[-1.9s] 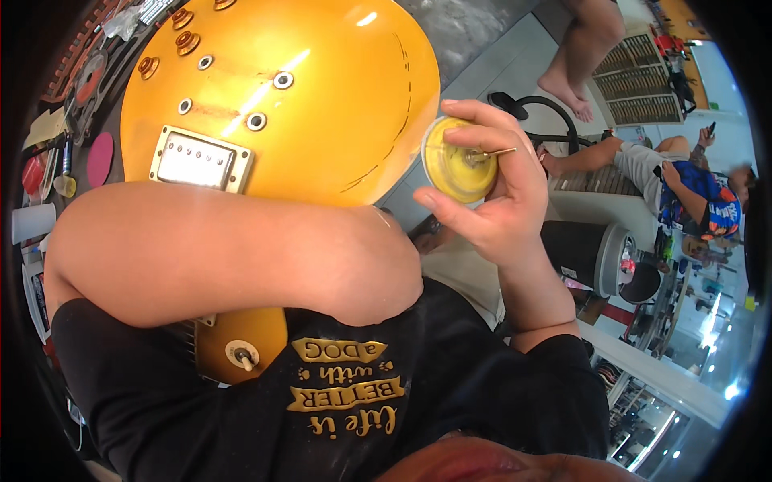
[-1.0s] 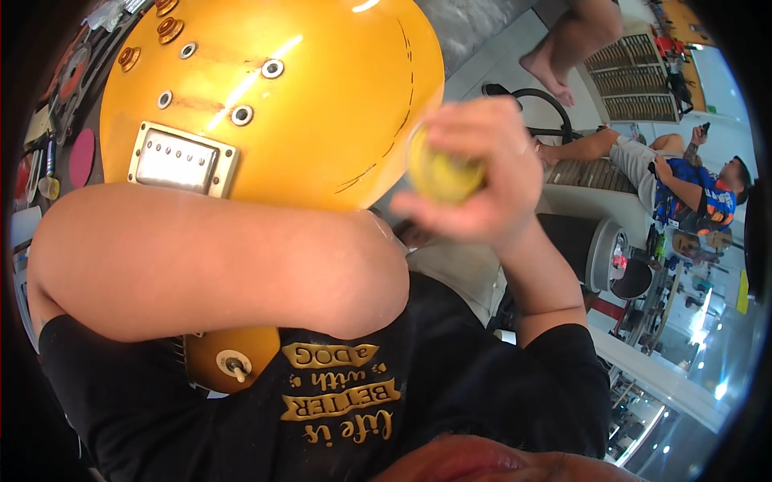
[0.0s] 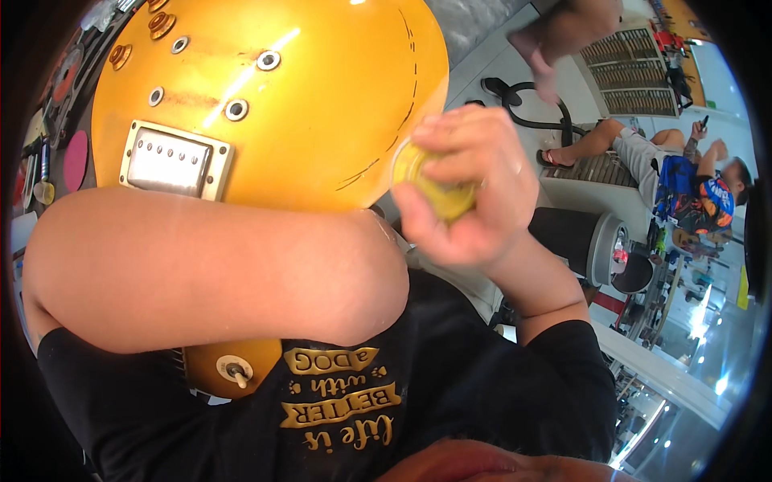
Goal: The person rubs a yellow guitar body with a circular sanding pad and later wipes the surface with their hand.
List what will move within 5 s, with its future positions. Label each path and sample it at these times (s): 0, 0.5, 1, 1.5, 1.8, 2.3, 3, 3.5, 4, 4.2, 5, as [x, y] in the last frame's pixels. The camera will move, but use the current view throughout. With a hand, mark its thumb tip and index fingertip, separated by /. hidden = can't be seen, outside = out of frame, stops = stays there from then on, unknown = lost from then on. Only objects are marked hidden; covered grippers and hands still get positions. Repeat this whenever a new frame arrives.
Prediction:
round yellow sanding pad with grey abrasive face: [432, 180] [423, 192] [417, 187] [432, 164] [458, 127] [458, 130] [457, 124] [440, 154] [428, 168] [444, 143] [454, 151]
left hand: [370, 318]/[361, 296] [376, 313]/[355, 301] [355, 313]/[361, 294] [351, 321]/[364, 302] [350, 316]/[355, 300] [359, 325]/[367, 302] [340, 320]/[346, 304] [341, 319]/[346, 303] [342, 324]/[345, 308] [339, 322]/[345, 306] [346, 324]/[355, 306]
right hand: [411, 162]/[449, 155] [408, 178]/[437, 164] [430, 146]/[446, 154] [439, 127]/[454, 133] [448, 124]/[461, 129] [448, 135]/[456, 138] [447, 128]/[455, 134] [443, 135]/[452, 140] [440, 133]/[456, 137] [445, 129]/[459, 133] [424, 173]/[451, 119]

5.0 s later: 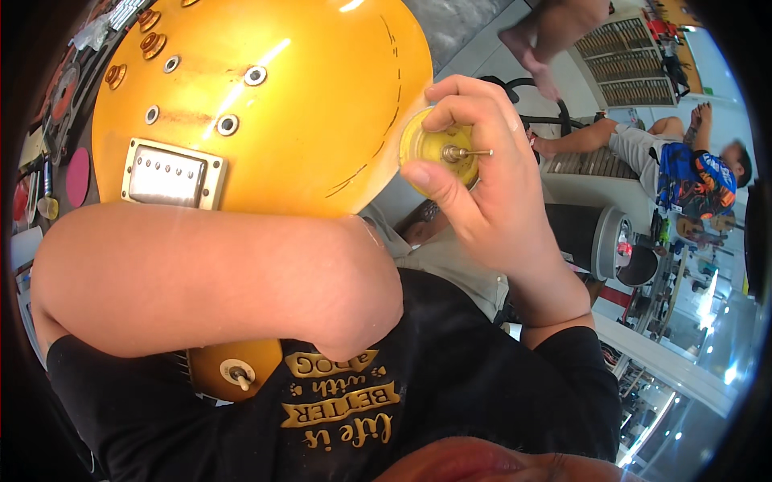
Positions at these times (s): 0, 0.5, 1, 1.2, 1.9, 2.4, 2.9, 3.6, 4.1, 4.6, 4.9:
round yellow sanding pad with grey abrasive face: [439, 149] [441, 144] [447, 132] [437, 150] [437, 151] [442, 143] [445, 133] [466, 124] outside [484, 13] [473, 4]
left hand: [343, 319]/[353, 303] [346, 327]/[361, 303] [331, 318]/[344, 300] [339, 320]/[352, 301] [337, 325]/[352, 304] [332, 325]/[344, 303] [322, 327]/[339, 305] [325, 336]/[340, 304] [368, 330]/[405, 295] outside outside
right hand: [412, 171]/[435, 119] [403, 189]/[424, 105] [409, 180]/[434, 97] [402, 198]/[422, 109] [402, 190]/[425, 105] [407, 175]/[438, 96] [402, 187]/[431, 100] [441, 143]/[471, 94] outside outside outside

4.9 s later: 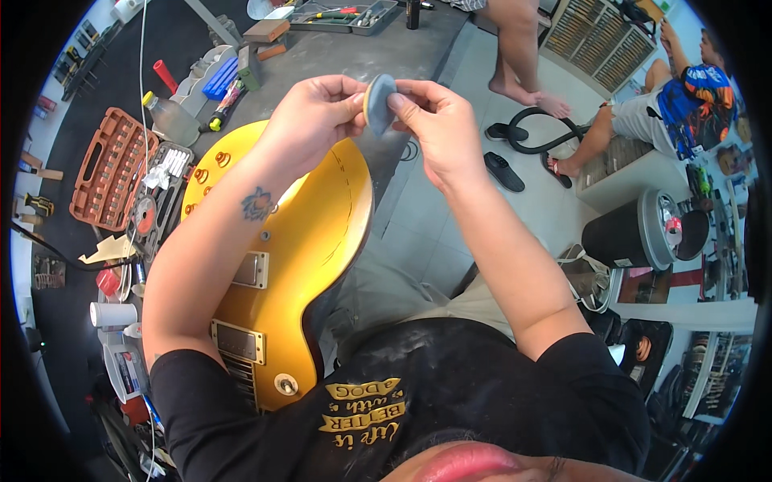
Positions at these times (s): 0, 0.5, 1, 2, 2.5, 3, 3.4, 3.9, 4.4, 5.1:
round yellow sanding pad with grey abrasive face: [380, 105] [387, 105] [407, 133] [400, 209] [400, 213] [399, 228] [394, 252] [393, 257] [396, 223] [390, 239]
left hand: [366, 98]/[378, 94] [370, 93]/[386, 86] [400, 126]/[404, 111] [395, 121]/[394, 118] [403, 135]/[399, 128] [402, 139]/[398, 131] [403, 144]/[399, 135] [405, 145]/[401, 136] [405, 147]/[401, 137] [403, 154]/[404, 142]
right hand: [389, 93]/[385, 88] [402, 96]/[410, 91] [412, 120]/[406, 107] [402, 216]/[370, 209] [408, 222]/[370, 213] [414, 219]/[373, 208] [410, 234]/[369, 222] [409, 233]/[368, 221] [406, 226]/[367, 205] [379, 262]/[365, 218]

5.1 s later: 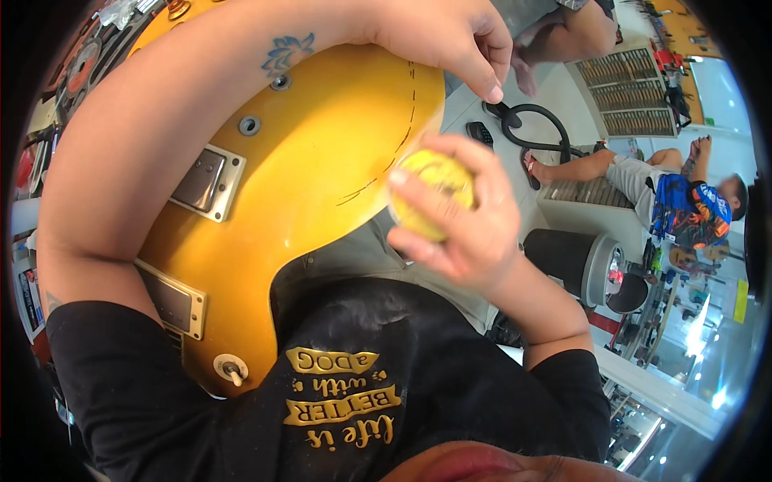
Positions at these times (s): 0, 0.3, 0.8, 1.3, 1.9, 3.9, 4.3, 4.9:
round yellow sanding pad with grey abrasive face: [431, 194] [430, 193] [435, 188] [441, 187] [451, 161] [425, 196] [446, 167] [441, 165]
right hand: [398, 216]/[408, 152] [396, 221]/[406, 156] [400, 219]/[409, 155] [401, 230]/[408, 168] [410, 202]/[421, 139] [400, 204]/[411, 150] [398, 199]/[415, 143] [398, 195]/[413, 139]

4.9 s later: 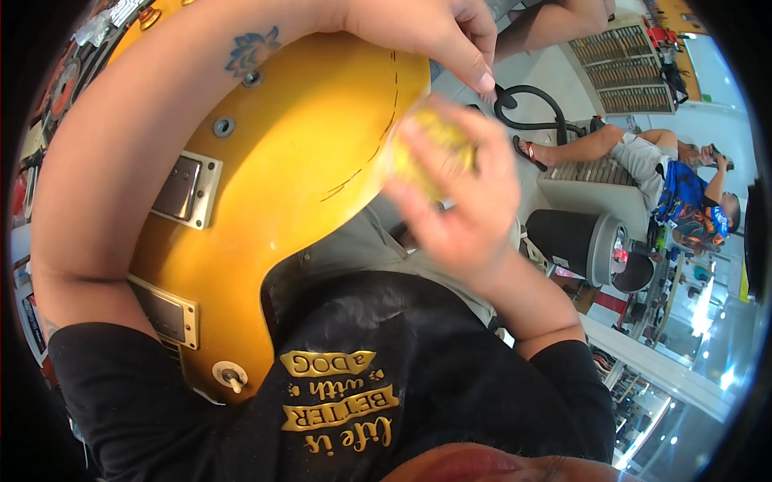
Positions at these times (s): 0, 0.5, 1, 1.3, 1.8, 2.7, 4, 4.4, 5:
round yellow sanding pad with grey abrasive face: [432, 153] [436, 152] [441, 146] [438, 148] [430, 158] [440, 133] [438, 152] [403, 198] [446, 131]
right hand: [389, 187]/[400, 128] [392, 181]/[410, 120] [387, 194]/[405, 130] [387, 190]/[401, 130] [388, 200]/[397, 135] [395, 187]/[406, 121] [383, 199]/[398, 137] [382, 201]/[394, 141] [392, 175]/[408, 117]

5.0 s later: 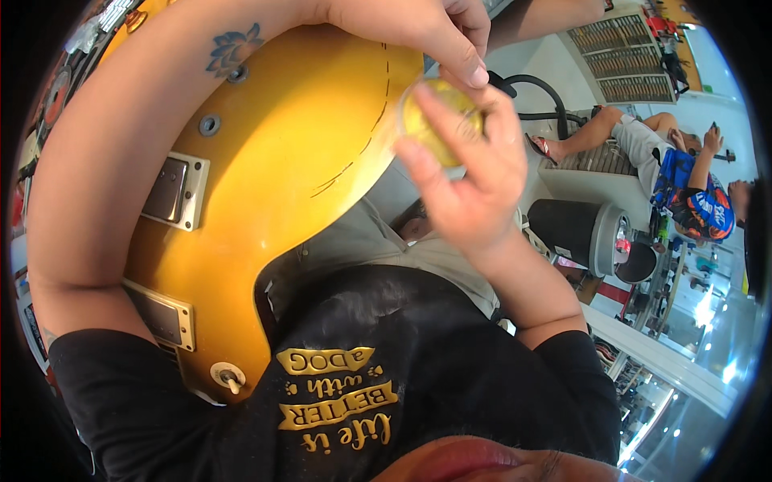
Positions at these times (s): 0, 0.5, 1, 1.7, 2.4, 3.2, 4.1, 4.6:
round yellow sanding pad with grey abrasive face: [442, 123] [441, 119] [426, 142] [429, 132] [423, 148] [470, 181] [434, 178] [417, 172]
left hand: [476, 86]/[456, 69] [473, 80]/[456, 67] [467, 86]/[450, 70] [471, 84]/[451, 71] [482, 84]/[463, 71] [377, 213]/[422, 136] [358, 189]/[414, 117] [376, 66]/[388, 37]
right hand: [386, 170]/[400, 109] [387, 182]/[389, 123] [379, 201]/[384, 138] [382, 197]/[378, 134] [392, 183]/[393, 118] [456, 184]/[464, 164] [421, 179]/[424, 167] [409, 174]/[409, 164]

